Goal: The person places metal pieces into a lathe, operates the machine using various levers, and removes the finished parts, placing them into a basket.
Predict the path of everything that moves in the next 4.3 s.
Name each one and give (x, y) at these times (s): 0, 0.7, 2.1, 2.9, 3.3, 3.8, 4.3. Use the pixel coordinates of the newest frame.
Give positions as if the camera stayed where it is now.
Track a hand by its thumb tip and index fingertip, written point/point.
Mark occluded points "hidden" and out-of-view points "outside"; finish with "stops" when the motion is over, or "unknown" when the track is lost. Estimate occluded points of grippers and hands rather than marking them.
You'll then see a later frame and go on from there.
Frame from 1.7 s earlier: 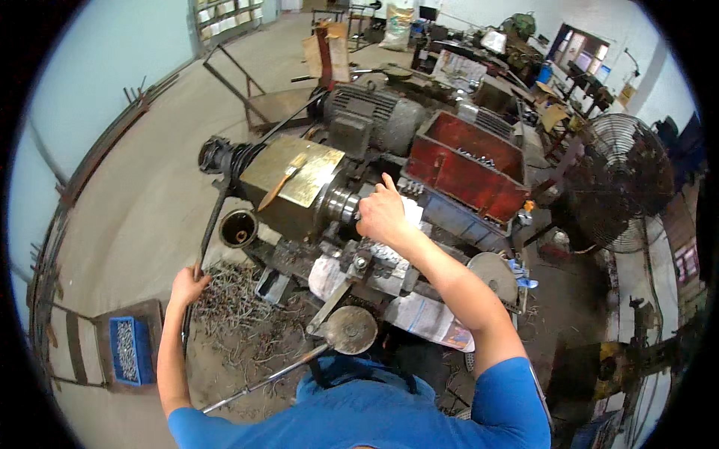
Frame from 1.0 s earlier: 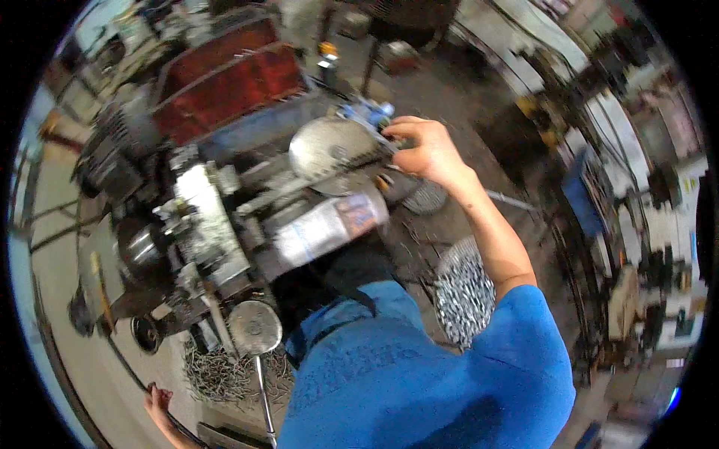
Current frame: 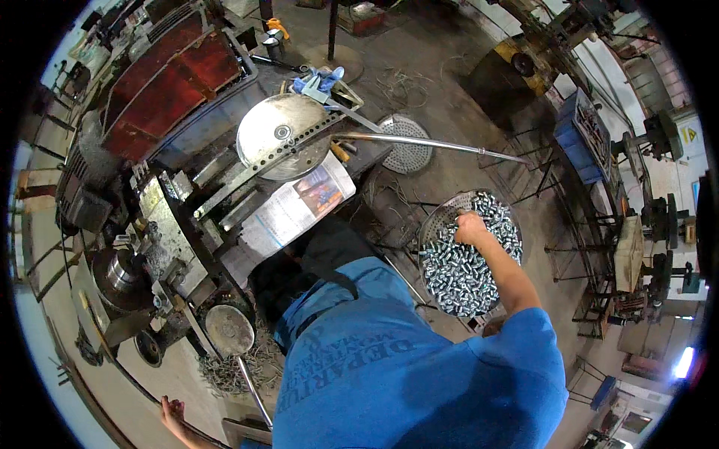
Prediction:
long bent clamping lever: (146, 395) (154, 397) (176, 444) (176, 444) (176, 444) (176, 444) (180, 412)
small metal piece: (458, 226) (457, 212) (200, 267) (170, 272) (179, 271) (150, 226) (153, 223)
left hand: (160, 398)/(165, 396) (167, 395)/(168, 397) (170, 313)/(184, 314) (141, 324)/(157, 324) (151, 315)/(166, 317) (148, 389)/(148, 386) (192, 411)/(188, 416)
right hand: (458, 233)/(459, 225) (459, 218)/(461, 213) (204, 314)/(180, 318) (180, 303)/(150, 304) (182, 314)/(161, 323) (152, 258)/(145, 253) (155, 254)/(147, 251)

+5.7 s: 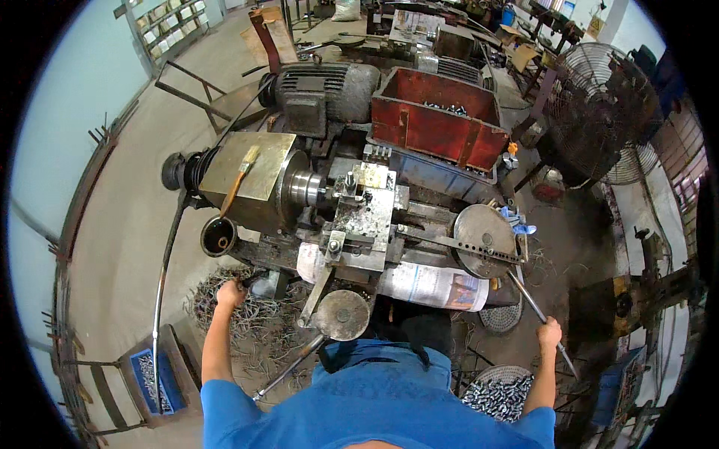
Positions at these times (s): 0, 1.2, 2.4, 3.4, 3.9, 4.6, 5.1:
long bent clamping lever: (166, 264) (166, 264) (174, 277) (181, 273) (171, 266) (188, 257) (182, 311)
small metal piece: (329, 192) (329, 192) (314, 189) hidden hidden hidden hidden
small metal piece: hidden hidden hidden hidden (522, 374) (514, 350) (405, 276)
left hand: (246, 292)/(240, 282) (253, 286)/(244, 280) (180, 291)/(173, 300) (190, 288)/(190, 289) (181, 285)/(180, 285) (197, 276)/(191, 263) (391, 279)/(408, 301)
right hand: (540, 326)/(545, 316) (540, 332)/(553, 314) (332, 208)/(330, 204) (480, 186)/(478, 155) (523, 371)/(526, 372) (508, 360)/(510, 350) (420, 319)/(407, 293)

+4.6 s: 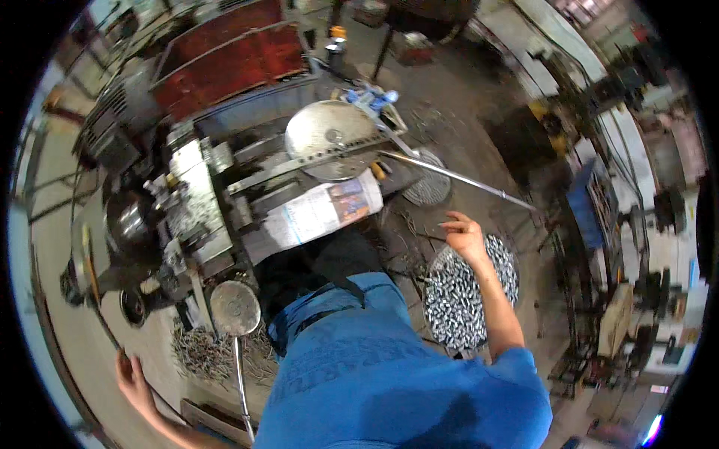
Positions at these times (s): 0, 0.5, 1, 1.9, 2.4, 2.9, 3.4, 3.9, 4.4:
long bent clamping lever: (119, 350) (132, 402) (132, 402) (132, 402) (128, 377) (109, 378) (101, 394) stops
chrome feed lever with large disc: (461, 178) (461, 178) (461, 178) (461, 178) (461, 178) (461, 178) (461, 178) (462, 178) (413, 231)
short black control handle: hidden hidden hidden hidden hidden hidden (194, 312) (191, 336) (212, 355)
lathe tool carriage: (199, 204) (199, 204) (199, 204) (199, 204) (199, 204) (199, 204) (199, 204) (220, 193) (208, 200)
small metal piece: (452, 223) (261, 235) (251, 225) (175, 187) (174, 196) stops
left hand: (135, 358)/(126, 351) (219, 265)/(253, 272) (211, 256)/(231, 259) (130, 340)/(123, 333) (168, 381)/(156, 381) (137, 394)/(134, 392) (200, 320)/(194, 320) (199, 338)/(194, 337) (219, 358)/(217, 351)
right hand: (448, 240)/(444, 229) (275, 284)/(231, 273) (257, 285)/(224, 269) (175, 219)/(172, 209) (175, 224)/(174, 213) (173, 229)/(170, 217) (302, 200)/(285, 181) (469, 189)/(473, 183) (421, 264)/(429, 256)

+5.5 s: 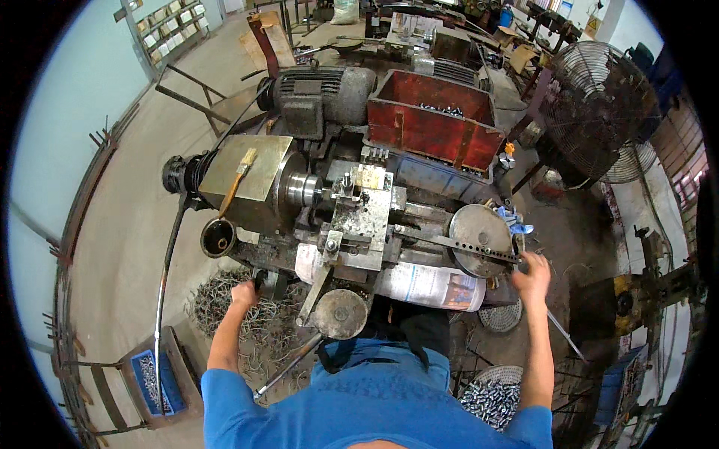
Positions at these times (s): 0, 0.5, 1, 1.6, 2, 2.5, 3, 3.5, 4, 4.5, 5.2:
long bent clamping lever: (165, 269) (165, 269) (183, 286) (194, 266) (194, 253) (187, 260) (195, 273) (195, 273) (195, 273) (195, 273) (154, 263)
small metal piece: hidden hidden hidden hidden hidden (498, 381) (515, 346) (358, 260) (346, 246) (327, 190) (321, 192)
left hand: (264, 292)/(252, 287) (156, 272)/(154, 271) (201, 304)/(189, 308) (190, 284)/(189, 287) (183, 276)/(182, 279) (182, 277)/(180, 277) (208, 275)/(202, 258) (363, 272)/(356, 269) (325, 255)/(322, 252) (178, 297)/(173, 293) (146, 294)/(146, 293)
right hand: (516, 274)/(523, 254) (332, 214)/(331, 207) (328, 207)/(329, 202) (497, 200)/(494, 167) (512, 383)/(516, 381) (489, 393)/(494, 385) (500, 366)/(509, 347) (378, 307)/(363, 278) (365, 278)/(347, 258) (334, 212)/(337, 204) (328, 216)/(330, 205)

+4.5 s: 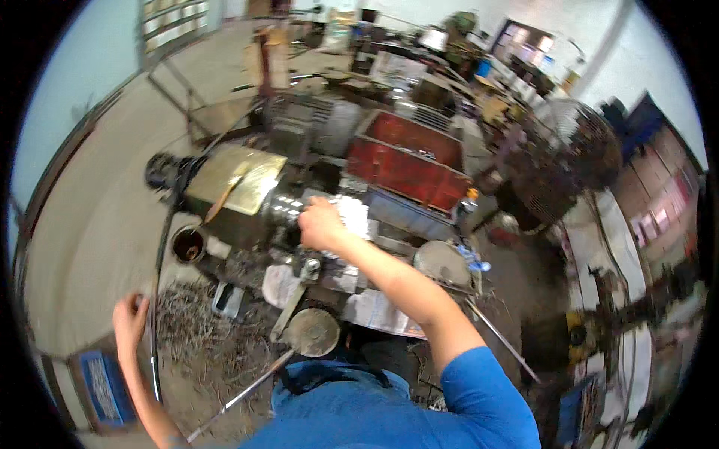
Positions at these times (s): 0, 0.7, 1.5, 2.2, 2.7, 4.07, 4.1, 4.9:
long bent clamping lever: (155, 281) (124, 259) (143, 273) (143, 273) (143, 273) (153, 282) (155, 283) (157, 271)
chrome feed lever with large disc: (502, 339) (502, 339) (508, 342) (450, 364) (468, 357) (509, 346) stops
short black control handle: hidden hidden (209, 292) (190, 330) (194, 305) hidden hidden hidden
lathe tool carriage: (347, 230) (347, 230) (347, 230) (329, 241) (321, 243) (340, 241) stops
left hand: (146, 300)/(140, 295) (105, 292)/(105, 290) (203, 301)/(202, 292) (197, 338)/(192, 330) (204, 312)/(196, 306) (157, 305)/(145, 310) (160, 307)/(147, 312) (166, 291)/(164, 297)
right hand: (310, 236)/(314, 229) (305, 239)/(307, 229) (479, 324)/(486, 304) (442, 396)/(448, 394) (470, 382)/(478, 380) (308, 232)/(308, 225) (308, 232)/(307, 225) (421, 204)/(423, 178)

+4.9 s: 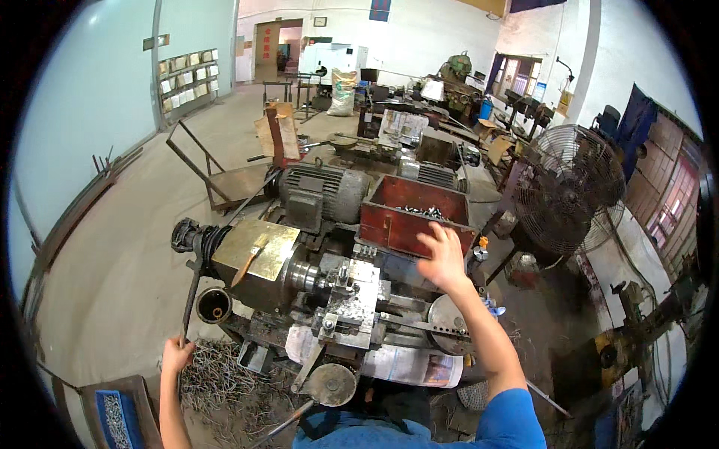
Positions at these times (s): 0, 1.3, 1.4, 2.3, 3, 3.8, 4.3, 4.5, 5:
long bent clamping lever: (185, 326) (174, 316) (176, 318) (177, 331) (186, 353) (186, 353) (186, 353) (186, 353) (178, 360)
small metal piece: hidden hidden hidden (489, 438) (390, 360) (361, 354) (320, 301) (327, 278) (326, 280)
left hand: (192, 345)/(190, 349) (175, 331)/(172, 336) (177, 332)/(175, 337) (188, 341)/(185, 344) (370, 351)/(371, 359) (360, 360)/(352, 363) (289, 329)/(288, 320) (216, 323)/(213, 315) (187, 383)/(178, 379)
right hand: (426, 262)/(425, 237) (482, 448)/(487, 448) (481, 447)/(486, 447) (489, 445)/(496, 445) (397, 387)/(385, 368) (376, 380)/(361, 365) (339, 324)/(327, 312) (338, 297)/(335, 289) (332, 294)/(332, 285)

